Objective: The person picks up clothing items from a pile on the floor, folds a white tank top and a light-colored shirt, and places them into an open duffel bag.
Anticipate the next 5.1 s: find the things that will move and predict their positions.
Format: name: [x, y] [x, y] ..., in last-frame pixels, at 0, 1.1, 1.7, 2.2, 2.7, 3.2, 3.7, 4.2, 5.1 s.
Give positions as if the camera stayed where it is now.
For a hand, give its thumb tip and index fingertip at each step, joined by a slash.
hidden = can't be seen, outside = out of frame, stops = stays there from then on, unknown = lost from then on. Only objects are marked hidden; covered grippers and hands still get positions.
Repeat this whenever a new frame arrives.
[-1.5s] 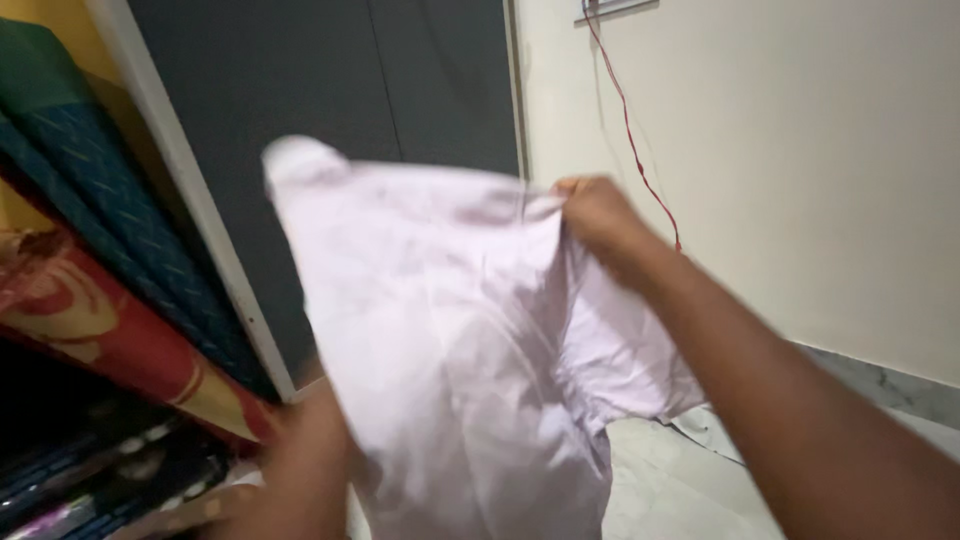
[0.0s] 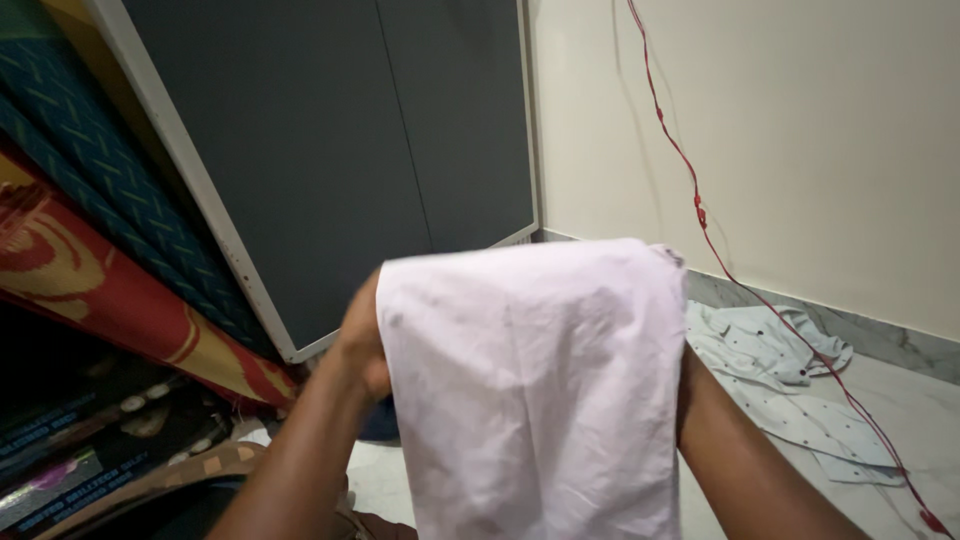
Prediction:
pale pink shirt: [537, 393] [534, 395] [557, 371] [562, 411] [528, 449] [506, 423] [508, 433] [525, 419] [500, 417]
left hand: [422, 280]/[466, 290] [422, 284]/[462, 295] [473, 339]/[526, 359] [469, 379]/[486, 406] [459, 366]/[481, 374] [441, 333]/[472, 330] [435, 340]/[454, 361] [419, 332]/[425, 359] [420, 294]/[440, 303]
right hand: [580, 316]/[577, 313] [598, 296]/[583, 298] [592, 251]/[573, 259] [568, 278]/[549, 292] [629, 374]/[607, 391] [608, 329]/[553, 351] [584, 337]/[554, 343] [598, 349]/[568, 360] [638, 424]/[569, 423]

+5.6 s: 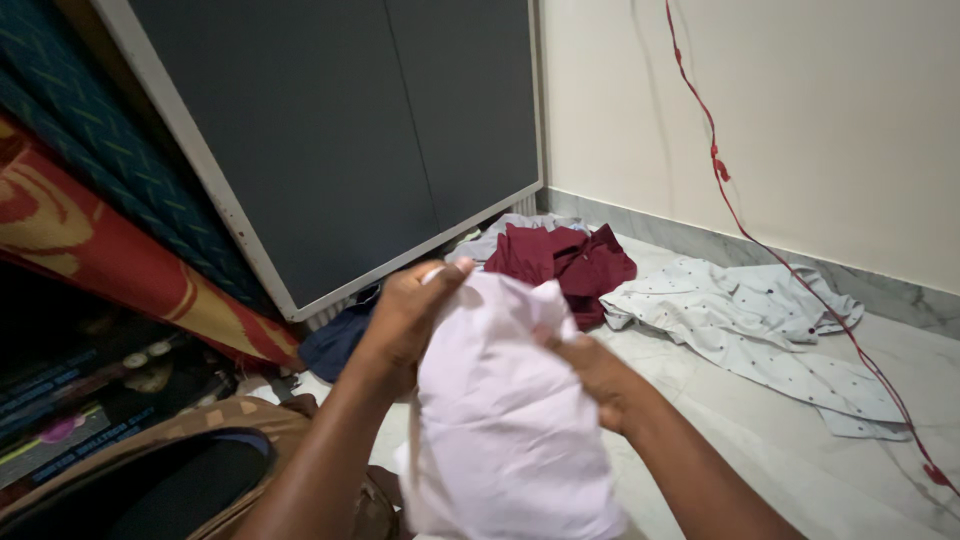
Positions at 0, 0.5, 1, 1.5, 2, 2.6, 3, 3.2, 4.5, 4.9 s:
pale pink shirt: [507, 408] [517, 389] [515, 378] [458, 374] [81, 436] outside outside outside outside outside
left hand: [466, 264]/[469, 289] [452, 240]/[482, 262] [428, 363]/[508, 356] [427, 361]/[502, 345] [159, 352]/[267, 311] outside outside outside outside outside
right hand: [536, 335]/[522, 344] [572, 276]/[526, 292] [550, 251]/[558, 285] [477, 278]/[504, 237] [94, 399]/[115, 325] outside [34, 538]/[93, 460] outside/[47, 462] outside/[79, 529] [80, 538]/[107, 519]

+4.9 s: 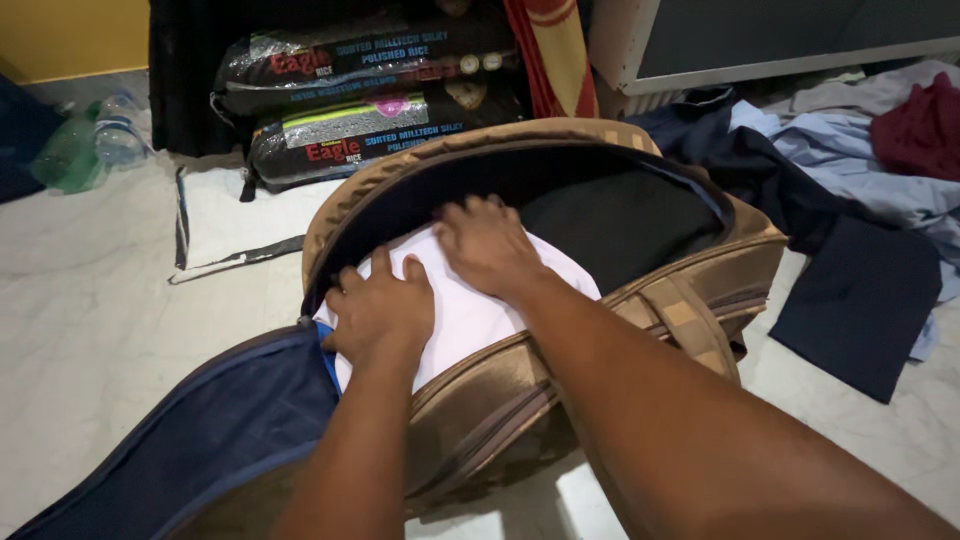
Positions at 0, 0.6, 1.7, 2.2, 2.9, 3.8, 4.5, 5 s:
pale pink shirt: [453, 307] [454, 306] [438, 306] [434, 305] [429, 306] [421, 317] [431, 317] [438, 319]
left hand: [409, 262]/[380, 249] [446, 264]/[445, 251] [433, 260]/[400, 231] [426, 261]/[387, 245] [431, 267]/[406, 234] [433, 255]/[400, 249] [424, 257]/[394, 234] [426, 261]/[411, 233]
right hand: [443, 223]/[453, 219] [492, 257]/[508, 230] [501, 291]/[515, 262] [479, 279]/[503, 259] [473, 281]/[479, 237] [446, 260]/[450, 224] [449, 255]/[464, 218] [450, 273]/[457, 231]

